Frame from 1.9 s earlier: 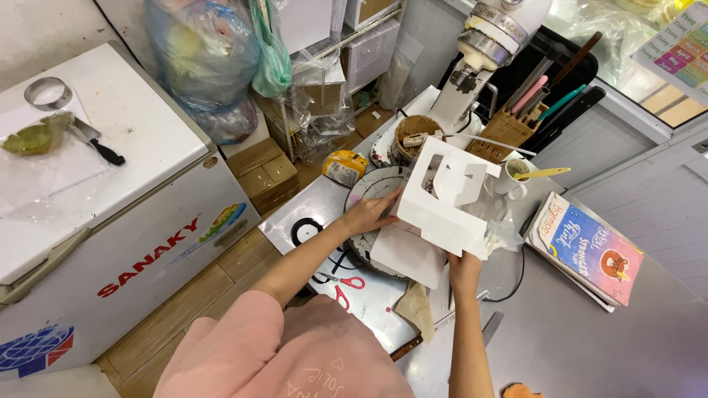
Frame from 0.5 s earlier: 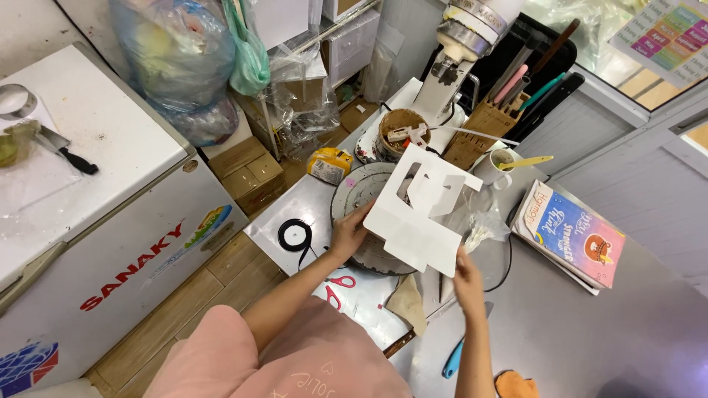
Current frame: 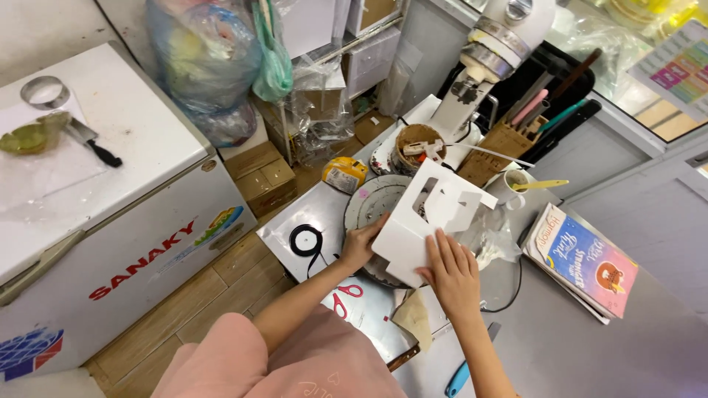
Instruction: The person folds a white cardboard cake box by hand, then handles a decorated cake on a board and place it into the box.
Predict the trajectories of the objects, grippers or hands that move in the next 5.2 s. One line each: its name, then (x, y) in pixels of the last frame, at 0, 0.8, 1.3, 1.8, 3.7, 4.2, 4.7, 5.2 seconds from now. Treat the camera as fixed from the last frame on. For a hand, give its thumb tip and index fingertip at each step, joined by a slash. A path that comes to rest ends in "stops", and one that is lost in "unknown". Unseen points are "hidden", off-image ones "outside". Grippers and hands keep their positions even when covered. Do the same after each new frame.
white cardboard cake box: (431, 221) (434, 213) (437, 210) (435, 207) (444, 229) (433, 238) (444, 233) (565, 335)
left hand: (381, 235)/(385, 210) (385, 257)/(389, 243) (393, 253)/(399, 247) (394, 250)/(391, 243) (452, 224)/(471, 197) (429, 220)/(445, 187) (371, 193)/(371, 175) (368, 246)/(375, 235)
right hand: (418, 267)/(430, 238) (417, 266)/(422, 219) (410, 260)/(425, 219) (435, 249)/(427, 217) unknown

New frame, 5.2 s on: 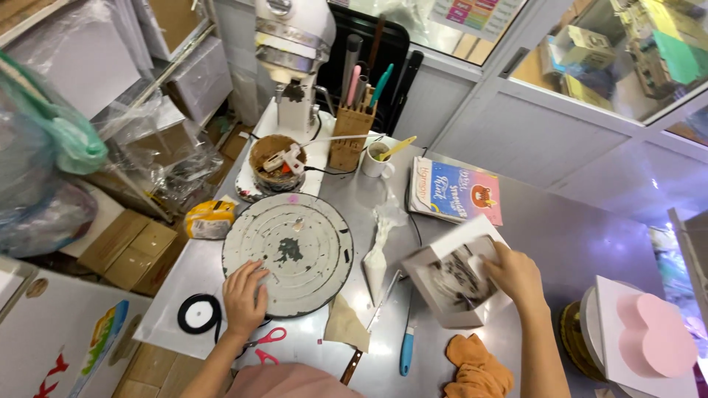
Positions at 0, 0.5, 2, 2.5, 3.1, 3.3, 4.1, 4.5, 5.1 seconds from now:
white cardboard cake box: (460, 273) (507, 285) (542, 235) (534, 210) stops
black ribbon roll: (199, 314) (199, 314) (199, 314) (199, 314) (199, 314) (199, 306) (151, 292) (148, 318) (93, 326)
left hand: (263, 286)/(265, 271) (259, 285)/(264, 270) (258, 285)/(261, 271) (258, 292)/(258, 275) (257, 283)/(255, 269) (203, 294)/(194, 279) (161, 309)/(127, 271) (109, 349)/(100, 340) outside
right hand: (482, 260)/(495, 255) (527, 285)/(537, 262) (516, 228)/(553, 235) (517, 219)/(550, 210) (361, 259)/(381, 243) (366, 281)/(379, 266) (214, 338)/(224, 307) (158, 326)/(161, 289) (118, 328)/(114, 297)

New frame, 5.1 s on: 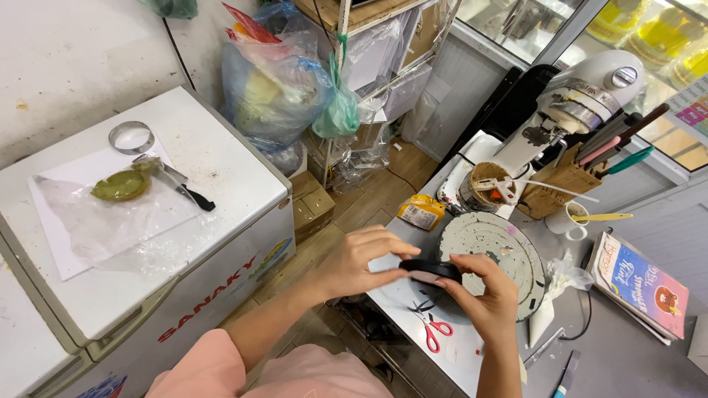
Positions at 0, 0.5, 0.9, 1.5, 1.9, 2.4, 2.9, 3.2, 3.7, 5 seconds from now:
black ribbon roll: (429, 272) (410, 288) (389, 231) (407, 279) (418, 291) (433, 307) (445, 317) (436, 319) (441, 322) outside
left hand: (404, 277)/(413, 252) (398, 284)/(417, 265) (369, 232)/(381, 220) (389, 276)/(413, 264) (398, 283)/(415, 271) (427, 306)/(446, 277) (425, 316)/(444, 279) (419, 326)/(440, 282) (436, 328)/(452, 299) outside
right hand: (442, 282)/(456, 259) (453, 293)/(462, 249) (482, 300)/(477, 266) (415, 296)/(442, 262) (430, 313)/(449, 292) (446, 327)/(464, 313) (441, 326)/(480, 293) (445, 326)/(485, 294) (455, 338)/(498, 309) outside

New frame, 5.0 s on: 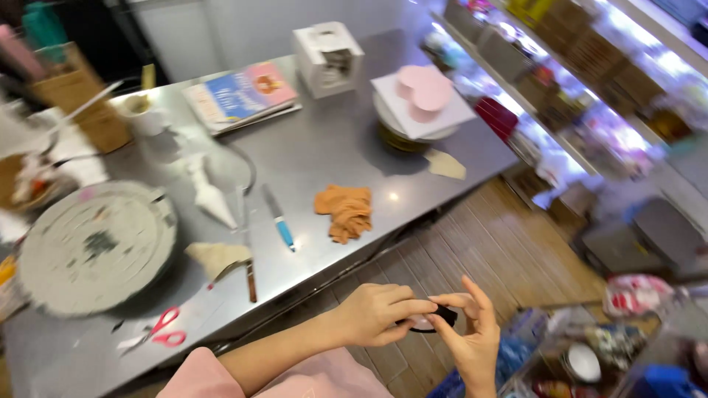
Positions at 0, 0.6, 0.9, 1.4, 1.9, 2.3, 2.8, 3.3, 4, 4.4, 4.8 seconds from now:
black ribbon roll: (429, 317) (492, 257) (513, 255) (564, 247) (560, 233) (571, 232) (560, 217) (535, 229) (558, 226) (557, 238) outside
left hand: (412, 324)/(431, 307) (489, 241)/(499, 229) (516, 241)/(531, 233) (543, 244)/(572, 236) (539, 232)/(566, 219) (548, 231)/(578, 218) (541, 224)/(576, 217) (535, 231)/(568, 222) (556, 224)/(575, 211) (559, 231)/(573, 217) (557, 259)/(563, 231)
right hand: (430, 316)/(463, 276) (500, 271)/(523, 260) (514, 271)/(528, 267) (594, 271)/(600, 267) (634, 350)/(630, 345) (626, 329)/(615, 327) (564, 242)/(550, 248) (548, 234)/(537, 253) (563, 221)/(556, 218) (551, 240)/(544, 232) outside

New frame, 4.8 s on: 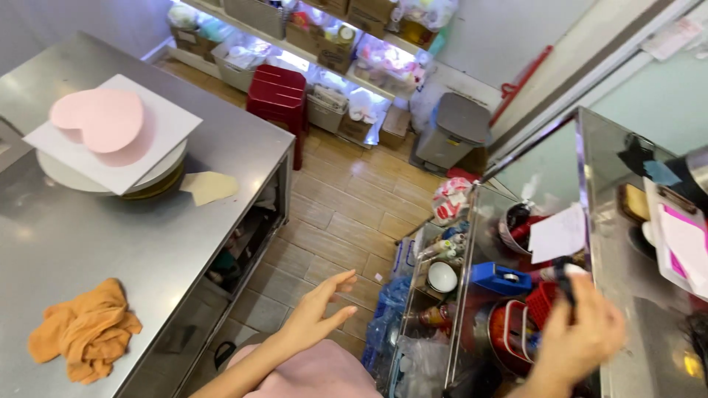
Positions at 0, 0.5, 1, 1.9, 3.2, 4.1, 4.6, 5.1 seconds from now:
left hand: (353, 311)/(352, 270) (364, 316)/(370, 278) (232, 377)/(258, 355) outside outside outside outside outside
right hand: (555, 291)/(572, 275) (423, 272)/(438, 241) (262, 355)/(236, 321) outside outside outside outside outside

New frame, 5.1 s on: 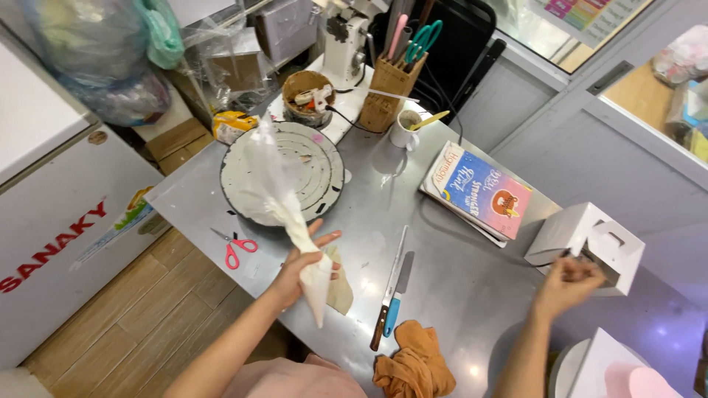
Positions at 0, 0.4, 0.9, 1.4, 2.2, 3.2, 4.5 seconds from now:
white piping bag: (304, 245) (304, 252) (309, 245) (415, 340) (210, 270) (261, 286) (151, 223)
beige paper piece: (338, 287) (338, 287) (338, 287) (338, 287) (314, 280) (229, 323) (395, 180)
black cable: (481, 245) (452, 256) (444, 263) stops
orange cloth: (414, 363) (414, 363) (414, 363) (405, 376) (412, 365) (412, 365) hidden
left hand: (317, 255)/(318, 221) (317, 257)/(312, 225) (319, 258)/(321, 217) (384, 344)/(404, 320) (221, 283)/(241, 255) (270, 290)/(285, 288) (164, 221)/(176, 218)
right hand: (561, 256)/(582, 262) (529, 264)/(546, 265) (437, 305)/(446, 291) (429, 352)/(431, 343) (342, 278)/(345, 273) (310, 324)/(310, 319) (407, 200)/(410, 192)

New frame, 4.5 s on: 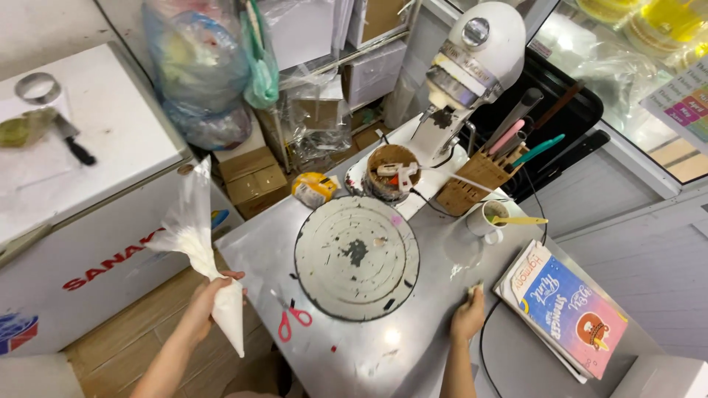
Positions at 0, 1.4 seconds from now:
white piping bag: (216, 282) (292, 272)
beige paper piece: (475, 292) (331, 310)
left hand: (228, 280)/(238, 276) (294, 285)/(315, 281)
right hand: (472, 294)/(476, 286) (361, 304)/(355, 290)

